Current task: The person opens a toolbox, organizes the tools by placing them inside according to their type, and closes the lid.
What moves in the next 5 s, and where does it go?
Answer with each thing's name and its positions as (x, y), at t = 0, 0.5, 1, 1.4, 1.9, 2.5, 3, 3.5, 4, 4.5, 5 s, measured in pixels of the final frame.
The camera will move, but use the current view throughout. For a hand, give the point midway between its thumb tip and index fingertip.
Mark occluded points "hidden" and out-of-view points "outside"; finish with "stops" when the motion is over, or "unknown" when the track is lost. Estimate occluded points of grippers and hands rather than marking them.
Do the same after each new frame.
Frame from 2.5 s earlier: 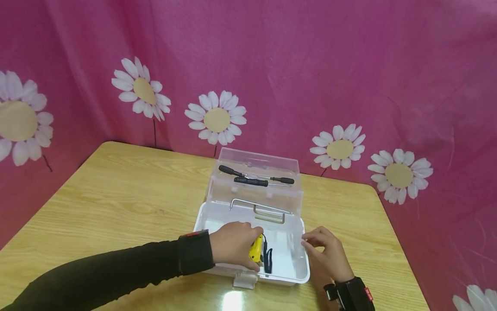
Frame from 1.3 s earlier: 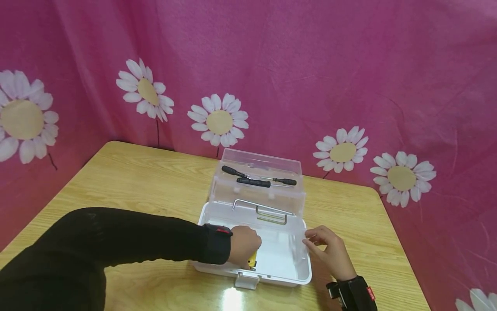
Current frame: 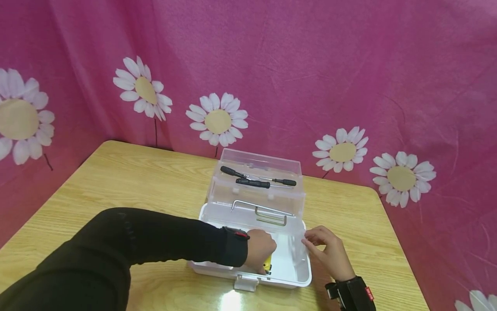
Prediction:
yellow tape measure: (267, 262) (270, 262) (270, 263) (269, 263) (269, 263) (268, 264) (255, 253) stops
left hand: (266, 260) (269, 260) (270, 260) (270, 259) (273, 256) (277, 256) (277, 253) (275, 245) (246, 196) (210, 165) (216, 163)
right hand: (304, 235) (304, 235) (304, 236) (304, 235) (304, 236) (304, 235) (303, 235) (304, 235) (304, 235) (312, 200) (301, 173)

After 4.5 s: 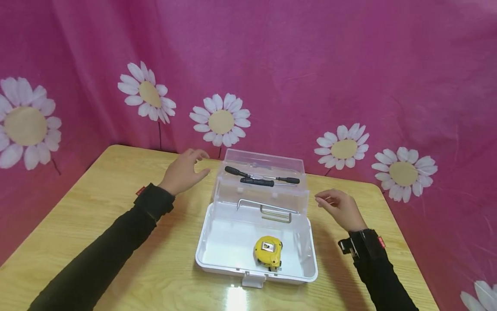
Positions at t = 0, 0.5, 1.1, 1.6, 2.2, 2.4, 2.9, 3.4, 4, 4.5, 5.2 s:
white plastic toolbox with clear lid: (260, 223) (260, 223) (260, 223) (260, 223) (259, 224) (259, 224) (258, 222) (258, 208) (257, 207) (257, 210) (256, 213)
left hand: (214, 165) (220, 164) (224, 166) (225, 165) (226, 159) (226, 156) (225, 147) (222, 137) (218, 148) (220, 156) (219, 170)
right hand: (316, 197) (304, 172) (301, 170) unknown

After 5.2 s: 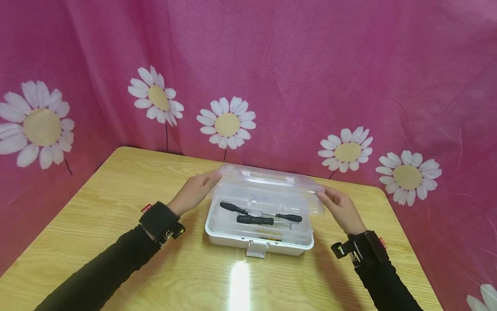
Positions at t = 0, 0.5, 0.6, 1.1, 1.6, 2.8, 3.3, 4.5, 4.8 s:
left hand: (225, 171) (223, 184) (223, 186) (222, 195) (221, 202) (221, 196) (244, 211) unknown
right hand: (318, 188) (314, 199) (314, 200) (312, 209) (311, 215) (311, 214) (258, 256) (261, 242) (261, 231)

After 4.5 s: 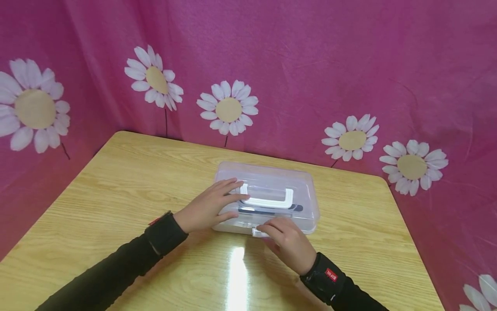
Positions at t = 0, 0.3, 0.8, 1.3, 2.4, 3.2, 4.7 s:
right hand: (262, 231) (262, 221) (262, 225) (264, 225) (266, 225) (264, 227) (267, 224)

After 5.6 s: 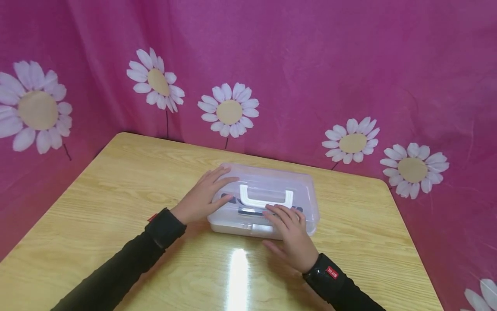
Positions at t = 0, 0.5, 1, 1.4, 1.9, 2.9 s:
left hand: (239, 187) (226, 192) (222, 197) (222, 195) (224, 189) unknown
right hand: (265, 224) (292, 202) (312, 199) (307, 205) (306, 198) unknown

